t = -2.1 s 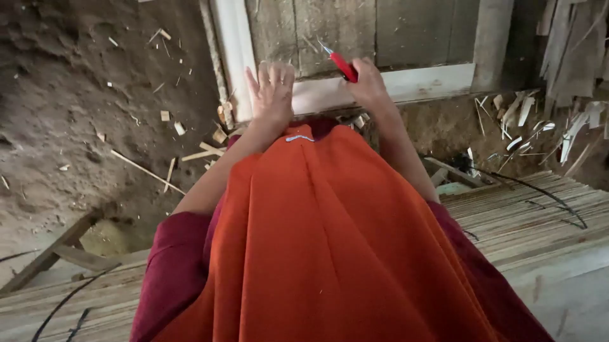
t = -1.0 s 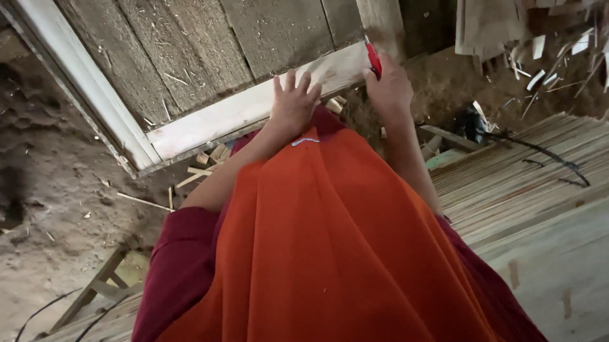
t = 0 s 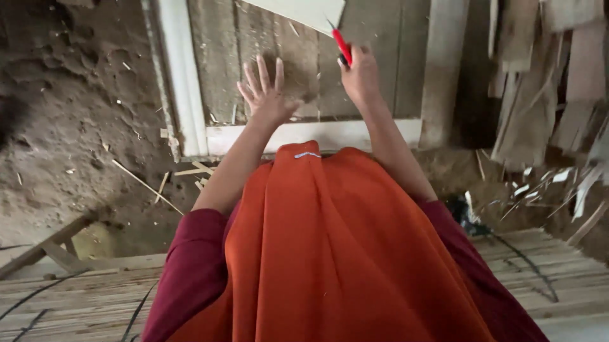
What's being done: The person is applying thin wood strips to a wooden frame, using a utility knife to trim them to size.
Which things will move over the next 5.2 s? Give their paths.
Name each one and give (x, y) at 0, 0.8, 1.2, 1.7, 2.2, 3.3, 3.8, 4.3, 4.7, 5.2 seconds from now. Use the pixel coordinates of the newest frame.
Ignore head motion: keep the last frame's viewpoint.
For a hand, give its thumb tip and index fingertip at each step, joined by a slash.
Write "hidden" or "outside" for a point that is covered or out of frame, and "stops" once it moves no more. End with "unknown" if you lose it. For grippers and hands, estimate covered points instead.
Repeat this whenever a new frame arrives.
red utility knife: (341, 45) (285, 23) (363, 26) (440, 74) (435, 79) (325, 66) (325, 62) (357, 68) (367, 59) (367, 59)
long pale wood strip: (300, 10) outside outside (441, 37) (440, 39) outside stops
left hand: (304, 102)/(278, 58) (297, 99)/(277, 61) (297, 99)/(277, 56) (299, 101)/(276, 57) (299, 99)/(275, 55) (295, 100)/(274, 57) (295, 101)/(274, 58) (296, 81)/(275, 55) (419, 63)/(412, 33) outside
right hand: (341, 60)/(343, 51) (296, 55)/(307, 24) (350, 51)/(379, 37) (421, 92)/(452, 86) (416, 91)/(451, 89) (336, 92)/(343, 79) (335, 86)/(349, 80) (365, 92)/(377, 88) (446, 56)/(456, 45) outside

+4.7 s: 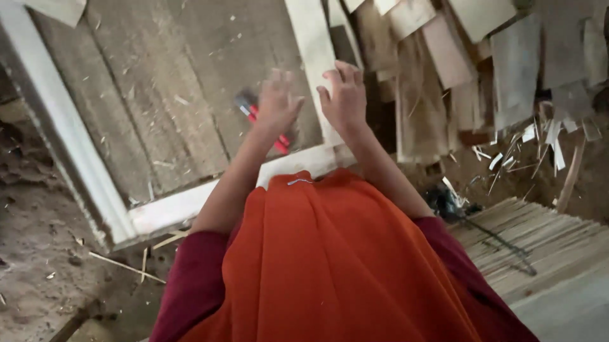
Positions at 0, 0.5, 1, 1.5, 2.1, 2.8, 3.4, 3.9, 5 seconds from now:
bundle of cream and orange wood strips: hidden outside outside outside (256, 10) (138, 66) stops
bundle of pale and brown wood strips: hidden hidden hidden hidden hidden outside outside outside (229, 34)
left hand: (305, 98)/(290, 74) (346, 3)/outside outside outside outside outside outside outside (238, 63)/(196, 63)
right hand: (322, 87)/(326, 76) outside outside outside (276, 5)/outside outside outside outside (257, 57)/(273, 30)

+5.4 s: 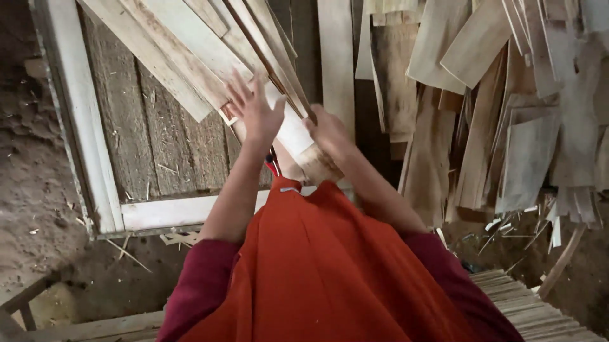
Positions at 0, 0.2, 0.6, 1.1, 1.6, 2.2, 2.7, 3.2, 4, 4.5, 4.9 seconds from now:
bundle of pale and brown wood strips: (224, 62) (169, 40) stops
large bundle of mixed wood strips: (542, 33) (542, 33) (542, 33) (542, 33) (542, 33) outside outside (467, 35) (409, 82) (228, 128) (232, 143)
mottled tan veneer piece: (319, 163) (288, 173) hidden hidden hidden hidden hidden hidden hidden (285, 181) (285, 181)
left hand: (284, 97)/(256, 70) (307, 93)/(289, 71) (357, 80)/(357, 70) outside/(471, 16) outside outside (460, 29)/outside (428, 43)/(420, 45) (385, 99)/(371, 68) (216, 98)/(190, 72) (219, 144)/(201, 110)
right hand: (301, 119)/(306, 103) (290, 140)/(288, 133) (354, 97)/(355, 95) outside (546, 81)/(570, 62) (527, 25)/(540, 34) (465, 87)/(478, 69) (477, 117)/(484, 121) (420, 91)/(457, 81) (273, 127)/(284, 109) (310, 165)/(313, 160)

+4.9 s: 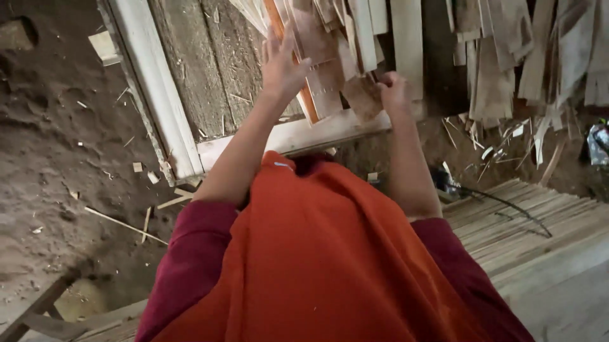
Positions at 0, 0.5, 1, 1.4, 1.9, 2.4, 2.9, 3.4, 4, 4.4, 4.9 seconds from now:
red utility knife: hidden hidden hidden hidden hidden hidden (445, 77) (365, 113) (341, 112) (325, 100) (377, 94)
left hand: (308, 60)/(288, 22) (338, 121)/(327, 133) (354, 105)/(353, 108) (358, 103)/(357, 103) (359, 93)/(355, 102) (360, 91)/(354, 100) (373, 118)/(363, 107) (348, 121)/(353, 116) (321, 124)/(322, 115) (332, 131)/(335, 125) (387, 121)/(392, 109)
right hand: (379, 84)/(379, 79) (382, 78)/(379, 79) (388, 95)/(384, 90) (383, 97)/(377, 87) (353, 84)/(356, 82) (359, 95)/(362, 93) (432, 107)/(436, 98) (346, 140)/(345, 126) (332, 121)/(329, 119) (322, 107)/(323, 107) (383, 97)/(377, 100)

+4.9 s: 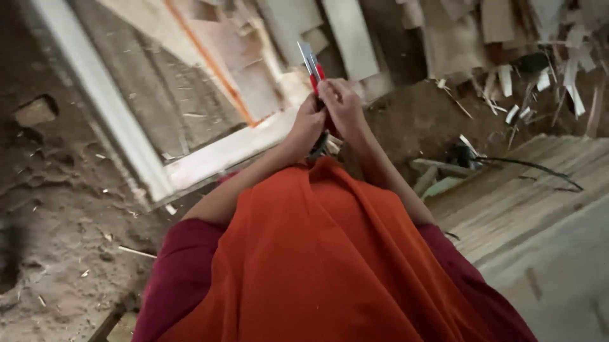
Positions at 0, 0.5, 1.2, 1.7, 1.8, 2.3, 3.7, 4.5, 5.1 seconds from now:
red utility knife: (317, 81) (394, 64) (404, 49) (403, 51) (404, 52) (391, 52) (191, 130) (149, 112) (97, 108)
left hand: (332, 105)/(334, 91) (409, 79)/(404, 76) (419, 64)/(415, 63) (418, 64)/(413, 62) (417, 65)/(413, 62) (406, 63)/(402, 64) (206, 172)/(217, 180) (141, 159)/(148, 154) (26, 142)/(37, 136)
right hand: (323, 82)/(323, 86) (420, 60)/(412, 25) outside outside outside (470, 16)/outside (176, 141)/(184, 138) (146, 141)/(145, 128) (82, 120)/(87, 106)

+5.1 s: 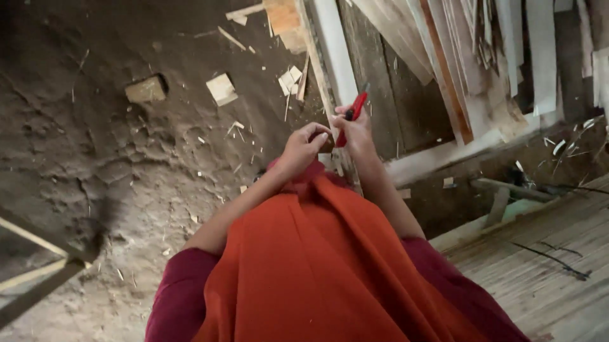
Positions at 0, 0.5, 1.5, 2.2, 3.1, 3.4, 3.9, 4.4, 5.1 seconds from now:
red utility knife: (353, 114) (357, 24) outside outside outside outside outside outside outside
short rectangular veneer piece: hidden hidden outside outside outside outside outside outside (329, 32)
left hand: (328, 139)/(335, 135) (318, 49)/(321, 48) outside outside outside outside outside outside outside
right hand: (335, 122)/(341, 111) (337, 25)/(343, 23) outside outside outside outside outside outside outside

